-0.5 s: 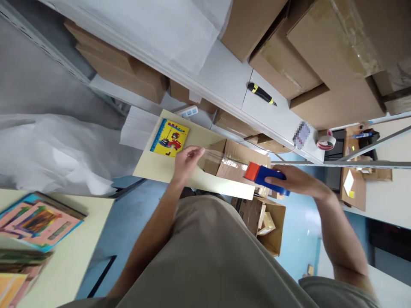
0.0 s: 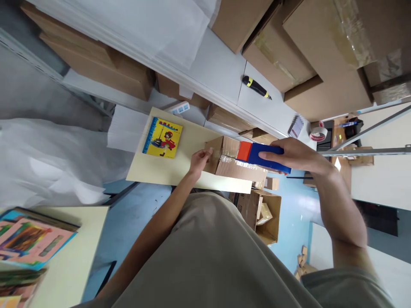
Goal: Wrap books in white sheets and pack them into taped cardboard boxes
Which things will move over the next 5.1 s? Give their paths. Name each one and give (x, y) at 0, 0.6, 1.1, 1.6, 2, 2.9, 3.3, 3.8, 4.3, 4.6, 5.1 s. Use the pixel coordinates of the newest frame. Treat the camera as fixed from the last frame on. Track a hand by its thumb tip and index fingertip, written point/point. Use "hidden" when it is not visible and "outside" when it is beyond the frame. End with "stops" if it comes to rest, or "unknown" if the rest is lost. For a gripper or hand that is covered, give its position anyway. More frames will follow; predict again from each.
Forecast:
orange and blue tape dispenser: (261, 156) (257, 158) (266, 165) (255, 165) (257, 165) (289, 173) (269, 172) (271, 170) (290, 124) (274, 112) (277, 114)
small cardboard box with white label: (236, 162) (241, 164) (242, 163) (249, 163) (254, 163) (246, 164) (244, 163) (250, 167) stops
left hand: (214, 149)/(211, 154) (220, 162)/(220, 148) (225, 165)/(226, 154) (229, 160)/(224, 150) (229, 154)/(225, 154) (224, 154)/(220, 156) (224, 154)/(220, 155) (235, 150)/(227, 145) (292, 140)/(300, 130) (283, 137)/(289, 125) (230, 155)/(225, 148)
right hand: (257, 155)/(273, 164) (250, 158)/(268, 165) (261, 164)/(275, 169) (252, 165)/(261, 168) (257, 165)/(260, 164) (291, 174)/(292, 176) (272, 172)/(274, 171) (273, 173)/(276, 175) (292, 130)/(293, 125) (279, 120)/(278, 114) (273, 159)/(273, 156)

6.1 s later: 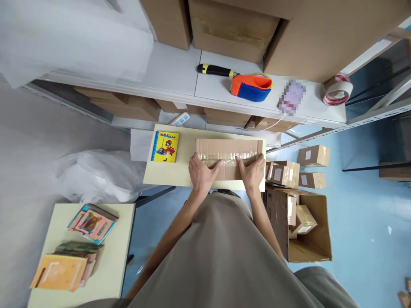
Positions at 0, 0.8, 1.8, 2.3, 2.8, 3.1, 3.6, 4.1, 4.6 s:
small cardboard box with white label: (229, 159) (213, 155) (214, 145) (216, 152) (221, 153) (219, 162) (220, 158) stops
left hand: (220, 160)/(198, 152) (185, 180)/(186, 177) (186, 169)/(182, 164) (184, 168)/(179, 153) (207, 167)/(202, 156) (199, 184)/(185, 162) (191, 170)/(176, 149) (136, 155)/(126, 147) (133, 146)/(130, 142)
right hand: (240, 156)/(261, 153) (238, 178)/(237, 177) (243, 169)/(240, 166) (256, 163)/(252, 162) (244, 164)/(241, 156) (242, 172)/(248, 157) (223, 167)/(231, 152) (142, 171)/(151, 151) (167, 158)/(177, 151)

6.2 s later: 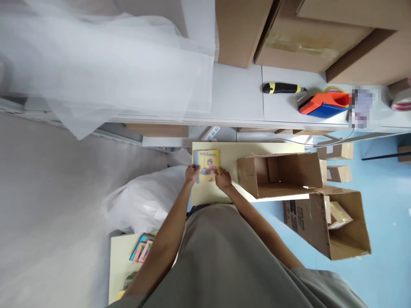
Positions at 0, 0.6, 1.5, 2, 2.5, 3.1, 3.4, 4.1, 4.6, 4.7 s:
yellow children's book with blue spine: (207, 166) (213, 168) (343, 174) (319, 177) (276, 177) (283, 177) (326, 178) stops
thin white wrapping sheet: (204, 172) (209, 167) (309, 170) (291, 173) (263, 175) (267, 174) (277, 173) (277, 173) hidden hidden
left hand: (199, 166)/(198, 168) (208, 165)/(204, 163) (300, 170)/(287, 166) (279, 186)/(277, 179) (268, 187)/(267, 178) (262, 175)/(258, 166) (268, 176)/(264, 167) (275, 183)/(261, 164) (259, 170)/(250, 150) (258, 172)/(253, 158)
right hand: (218, 176)/(215, 171) (217, 176)/(219, 168) (326, 169)/(316, 158) (298, 169)/(294, 165) (274, 173)/(263, 169) (277, 165)/(269, 161) (330, 165)/(321, 159) (292, 188)/(287, 175) (298, 169)/(305, 150) (299, 170)/(304, 152)

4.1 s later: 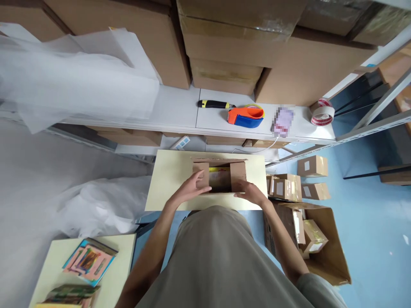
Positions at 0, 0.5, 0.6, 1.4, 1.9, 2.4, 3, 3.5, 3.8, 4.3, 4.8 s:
orange and blue tape dispenser: (246, 116) (246, 116) (246, 116) (246, 116) (246, 116) (246, 116) (243, 122) (219, 167) (217, 173) (211, 180) (210, 176)
small cardboard box with white label: (220, 176) (219, 175) (218, 176) (221, 174) (221, 172) (202, 168) stops
left hand: (210, 187)/(205, 170) (201, 175)/(193, 156) (200, 177)/(197, 164) (194, 170)/(195, 167) (200, 170)/(200, 168) (207, 152)/(210, 149) (221, 144)/(225, 140) (214, 178)/(212, 175) (205, 179)/(208, 177) (201, 166)/(202, 169) (195, 165)/(196, 169)
right hand: (234, 195)/(233, 183) (244, 177)/(251, 160) (244, 178)/(249, 161) (244, 175)/(245, 171) (246, 173)/(245, 172) (247, 148)/(246, 140) (240, 131)/(245, 124) (216, 175)/(222, 169) (212, 181)/(218, 176) (209, 191)/(216, 182) (207, 179)/(222, 180)

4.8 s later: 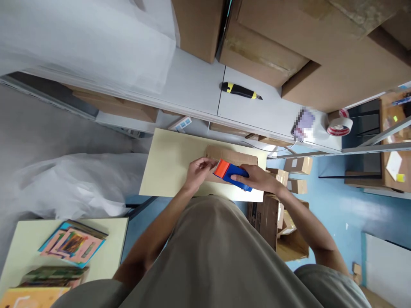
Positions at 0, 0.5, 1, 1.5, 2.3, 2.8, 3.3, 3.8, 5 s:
orange and blue tape dispenser: (232, 175) (236, 165) (217, 164) (216, 164) (224, 169) (242, 171) (250, 172) (258, 174) (262, 174)
small cardboard box with white label: (234, 160) (234, 160) (234, 160) (234, 160) (229, 166) (229, 168) (232, 168) (233, 168) (236, 167)
left hand: (214, 159)/(211, 162) (199, 155)/(197, 159) (202, 159)/(202, 163) (207, 160)/(203, 162) (210, 168)/(215, 160) (208, 171)/(213, 160) (210, 160)/(206, 159) stops
right hand: (230, 178)/(241, 179) (228, 166)/(247, 172) (206, 163)/(229, 170) (204, 163)/(227, 171) (216, 168)/(233, 174) (234, 171)/(246, 171) unknown

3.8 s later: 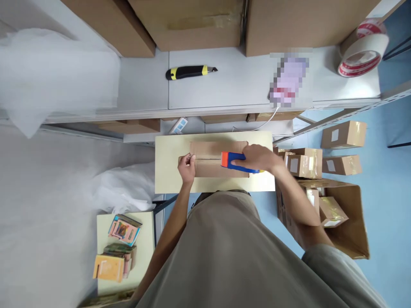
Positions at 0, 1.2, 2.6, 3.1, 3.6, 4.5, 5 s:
orange and blue tape dispenser: (239, 162) (257, 160) hidden hidden (252, 204) (259, 201) (252, 196)
small cardboard box with white label: (218, 159) (221, 158) (209, 165) (211, 171) stops
left hand: (192, 155)/(191, 155) (193, 155)/(192, 153) (191, 185)/(191, 180) (186, 198)/(185, 190) (237, 214)/(237, 204) (249, 207)/(246, 205) (233, 194)/(233, 193)
right hand: (233, 163)/(245, 162) (256, 163)/(263, 161) unknown

